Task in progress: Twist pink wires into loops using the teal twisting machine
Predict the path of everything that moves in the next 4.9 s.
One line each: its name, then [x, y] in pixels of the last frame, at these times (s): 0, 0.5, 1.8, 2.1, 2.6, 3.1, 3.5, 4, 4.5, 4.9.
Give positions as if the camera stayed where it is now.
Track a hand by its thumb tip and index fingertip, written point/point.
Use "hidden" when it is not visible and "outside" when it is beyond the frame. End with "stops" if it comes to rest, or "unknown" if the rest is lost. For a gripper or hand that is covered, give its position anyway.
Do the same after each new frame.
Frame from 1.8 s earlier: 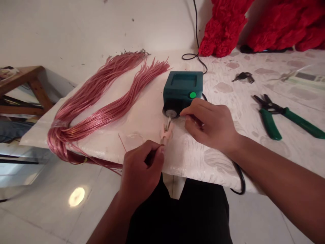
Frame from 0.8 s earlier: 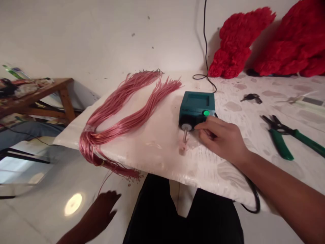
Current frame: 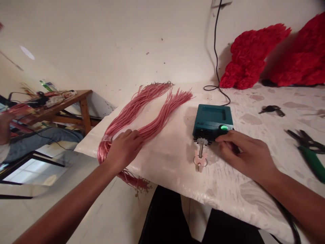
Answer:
single pink wire: hidden [162, 144] [174, 236] outside outside outside outside outside outside outside
left hand: [143, 140]/[142, 145] [147, 154]/[149, 161] [145, 221]/[145, 221] outside outside outside outside outside outside outside
right hand: [221, 143]/[217, 143] [183, 144]/[173, 139] [193, 214]/[182, 226] outside outside outside outside outside outside outside

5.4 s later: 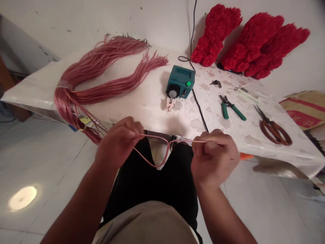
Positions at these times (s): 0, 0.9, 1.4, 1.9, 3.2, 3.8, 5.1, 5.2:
single pink wire: [161, 152] [180, 149] [178, 157] [180, 155] [181, 167] [178, 166] [141, 96] [142, 96]
left hand: [138, 138]/[132, 140] [170, 152]/[177, 155] [174, 154]/[171, 163] [174, 157]/[176, 152] [177, 164]/[175, 174] [173, 164]/[172, 175] [158, 88]/[156, 92] [159, 88]/[157, 93]
right hand: [201, 145]/[198, 150] [194, 146]/[189, 149] [184, 161]/[179, 149] [188, 158]/[187, 165] [188, 169]/[186, 175] [186, 167]/[185, 174] [195, 87]/[195, 94] [194, 86]/[195, 94]

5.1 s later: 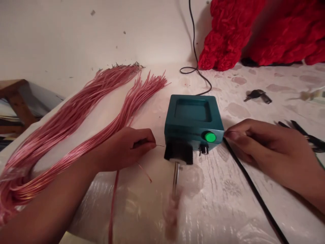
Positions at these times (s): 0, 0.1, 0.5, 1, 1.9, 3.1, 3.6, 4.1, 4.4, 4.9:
single pink wire: [117, 180] [118, 179] [122, 178] [126, 175] [129, 175] [123, 171] [123, 174] [124, 174] [122, 174] [118, 171]
left hand: [152, 143]/[149, 150] [154, 145]/[151, 152] [157, 144]/[154, 152] [160, 144]/[156, 152] [163, 145]/[158, 153] [145, 120]/[145, 127] [146, 124]/[150, 126] [150, 133]/[152, 131] [152, 138]/[151, 138] [150, 135]/[147, 136]

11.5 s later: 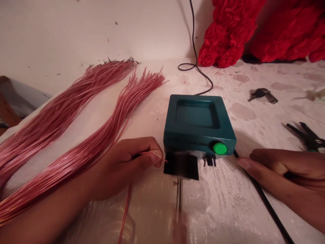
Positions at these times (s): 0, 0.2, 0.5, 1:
single pink wire: [129, 191] [128, 201] hidden hidden
left hand: [160, 151]/[153, 168] [160, 153]/[152, 172] [107, 202]/[99, 229] unknown
right hand: [236, 164]/[283, 186] [244, 155]/[291, 184] [258, 151]/[302, 182] unknown

